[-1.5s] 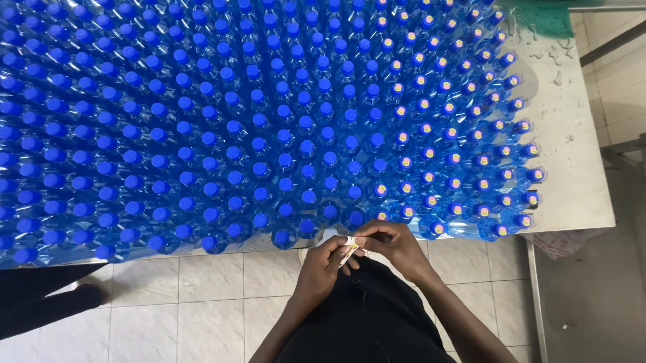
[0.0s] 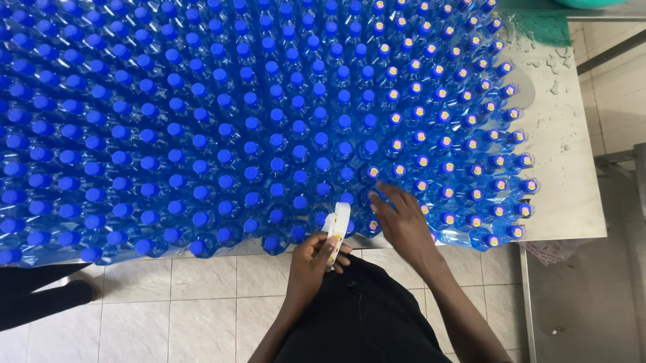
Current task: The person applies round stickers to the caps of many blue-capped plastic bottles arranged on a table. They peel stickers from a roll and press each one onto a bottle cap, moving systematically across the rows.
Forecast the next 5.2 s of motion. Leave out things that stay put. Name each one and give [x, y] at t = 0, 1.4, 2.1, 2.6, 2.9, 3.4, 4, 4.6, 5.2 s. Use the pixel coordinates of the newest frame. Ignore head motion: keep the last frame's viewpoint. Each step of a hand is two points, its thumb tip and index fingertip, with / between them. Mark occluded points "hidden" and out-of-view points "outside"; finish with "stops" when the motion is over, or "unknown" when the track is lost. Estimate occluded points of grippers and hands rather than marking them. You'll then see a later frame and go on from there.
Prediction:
white sticker roll strip: [336, 230] [344, 228] [343, 224] [333, 225] [334, 229] [341, 239] [342, 221] [344, 218] [316, 223]
round yellow sticker: hidden hidden hidden hidden hidden [354, 235] [372, 117] [369, 121] [367, 125]
left hand: [335, 238]/[343, 241] [345, 238]/[353, 243] [343, 234]/[350, 238] [336, 227]/[342, 232] [340, 227]/[345, 233] [350, 237]/[359, 239] [344, 232]/[354, 233] [346, 227]/[352, 228] [318, 226]/[325, 231]
right hand: [375, 210]/[371, 194] [375, 149]/[373, 142] [379, 157]/[368, 145] [374, 192]/[372, 182] [343, 239]/[342, 225] [358, 232]/[355, 231] [372, 120]/[369, 115] [367, 138]/[364, 121] [326, 235]/[319, 219]

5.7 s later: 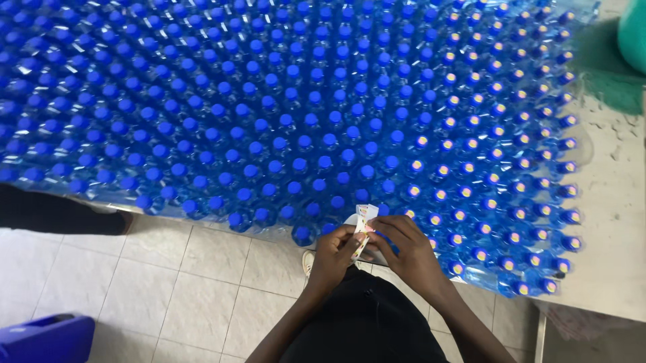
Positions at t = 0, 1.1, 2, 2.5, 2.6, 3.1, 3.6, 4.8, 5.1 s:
white sticker roll strip: [361, 228] [370, 229] [359, 222] [355, 217] [355, 216] [361, 234] [363, 236] [359, 224] [356, 221]
round yellow sticker: [368, 228] [458, 111] [426, 94] stops
round yellow sticker: hidden hidden hidden hidden hidden hidden [382, 230] [422, 115] [425, 117]
left hand: [369, 234]/[375, 235] [370, 237]/[376, 237] [357, 232]/[363, 236] [352, 220]/[357, 226] [351, 216]/[354, 221] [366, 236]/[371, 233] [371, 243]/[377, 244] [359, 235]/[362, 234] [355, 231]/[358, 234]
right hand: [372, 236]/[370, 227] [458, 113]/[454, 113] [426, 105]/[421, 95] [426, 128]/[428, 118] [420, 153]/[410, 155] [372, 238]/[369, 226] [386, 226]/[379, 228] [418, 136]/[418, 116] [427, 159]/[426, 146]

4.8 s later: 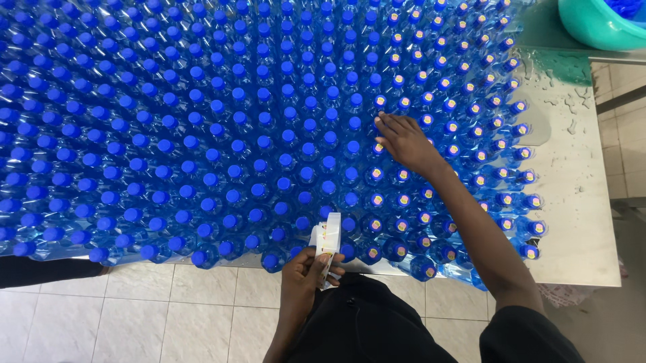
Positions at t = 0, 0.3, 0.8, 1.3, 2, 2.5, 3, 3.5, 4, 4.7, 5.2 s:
white sticker roll strip: [327, 242] [323, 241] [321, 262] [329, 272] [333, 232] [332, 228] [327, 225] [326, 231] [331, 245] [333, 227] [325, 219]
round yellow sticker: hidden hidden hidden [334, 278] [377, 74] stops
round yellow sticker: hidden hidden hidden hidden hidden hidden hidden hidden [337, 241] [348, 216] [377, 54]
left hand: [327, 254]/[332, 251] [322, 251]/[327, 253] [324, 269]/[331, 262] [333, 278]/[341, 276] [334, 248]/[340, 250] [335, 241]/[340, 241] [324, 236]/[329, 236] [326, 239]/[335, 240] [336, 247]/[346, 243] [342, 231]/[350, 228] [330, 230]/[338, 231]
right hand: [378, 140]/[375, 120] [387, 164]/[384, 152] [328, 273]/[324, 258] [341, 270]/[335, 268] [377, 73]/[373, 69] [372, 85]/[368, 80] [376, 120]/[374, 100] [333, 244]/[328, 229] [342, 241]/[336, 237] [346, 219]/[343, 224] [376, 58]/[374, 56]

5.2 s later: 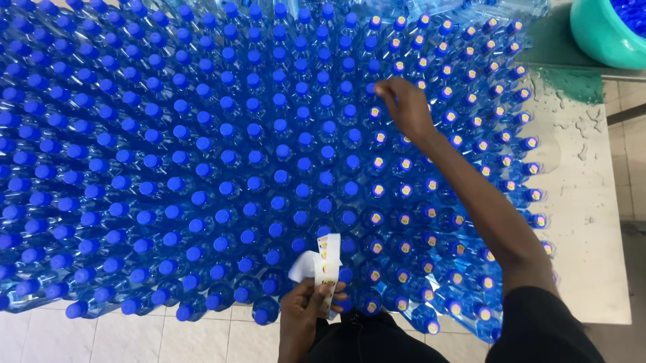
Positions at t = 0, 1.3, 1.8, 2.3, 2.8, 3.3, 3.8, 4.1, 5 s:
white sticker roll strip: [321, 268] [317, 260] [319, 287] [328, 279] [319, 267] [320, 263] [317, 263] [316, 259] [321, 286]
round yellow sticker: hidden hidden hidden [348, 279] [381, 59] [374, 67] stops
left hand: [326, 282]/[335, 280] [314, 271]/[320, 270] [323, 296]/[332, 291] [334, 293]/[343, 289] [317, 285]/[321, 278] [319, 280]/[323, 274] [312, 278]/[320, 277] [310, 271]/[318, 268] [333, 299]/[341, 292]
right hand: [377, 89]/[376, 86] [336, 286]/[326, 271] [329, 296]/[324, 288] [353, 274]/[347, 267] [380, 56]/[377, 56] [374, 64]/[371, 64] [372, 92]/[385, 70] [346, 251]/[340, 239] [342, 274]/[338, 273]

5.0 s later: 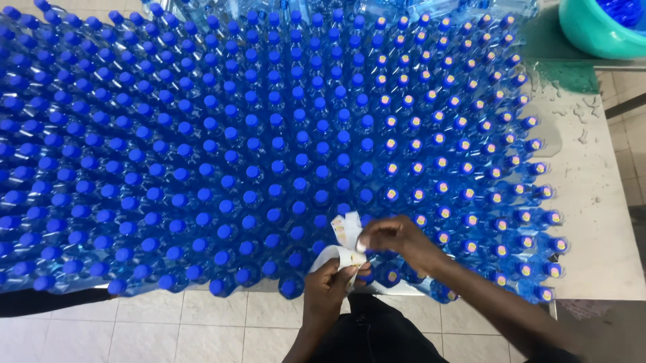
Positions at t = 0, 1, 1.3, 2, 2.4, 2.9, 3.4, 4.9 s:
white sticker roll strip: [343, 256] [338, 240] [338, 240] [339, 241] [340, 239] [328, 254] [305, 307] outside
round yellow sticker: [361, 245] [376, 40] stops
left hand: [355, 266]/[362, 262] [343, 256]/[342, 251] [345, 255]/[341, 249] [345, 257]/[343, 253] [348, 256]/[346, 250] [330, 272]/[334, 267] [310, 333]/[315, 322] outside
right hand: [363, 243]/[359, 243] [376, 39]/[375, 42] [371, 48]/[371, 46] [373, 41]/[370, 43] [379, 60]/[369, 40] [387, 67]/[380, 67] [379, 72]/[385, 49] outside

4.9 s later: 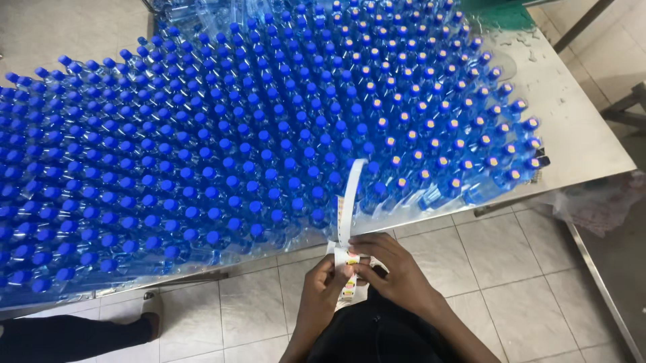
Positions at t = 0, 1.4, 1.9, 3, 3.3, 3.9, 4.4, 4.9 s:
white sticker roll strip: [345, 260] [399, 288] [370, 280] [372, 244] [381, 245] [366, 244] [348, 245] [352, 219]
round yellow sticker: hidden [411, 225] [376, 185] stops
round yellow sticker: hidden hidden hidden hidden hidden [384, 231] [373, 164] [371, 171]
left hand: [353, 266]/[361, 259] [407, 295]/[412, 294] [379, 281]/[388, 284] [377, 239]/[380, 236] [387, 242]/[391, 236] [377, 239]/[377, 252] [351, 246]/[359, 242] [357, 216]/[364, 216]
right hand: [352, 269]/[348, 250] [413, 225]/[407, 227] [378, 190]/[373, 183] [391, 247]/[392, 235] [392, 244]/[389, 230] [383, 230]/[383, 237] [377, 174]/[372, 161] [372, 184]/[368, 172]

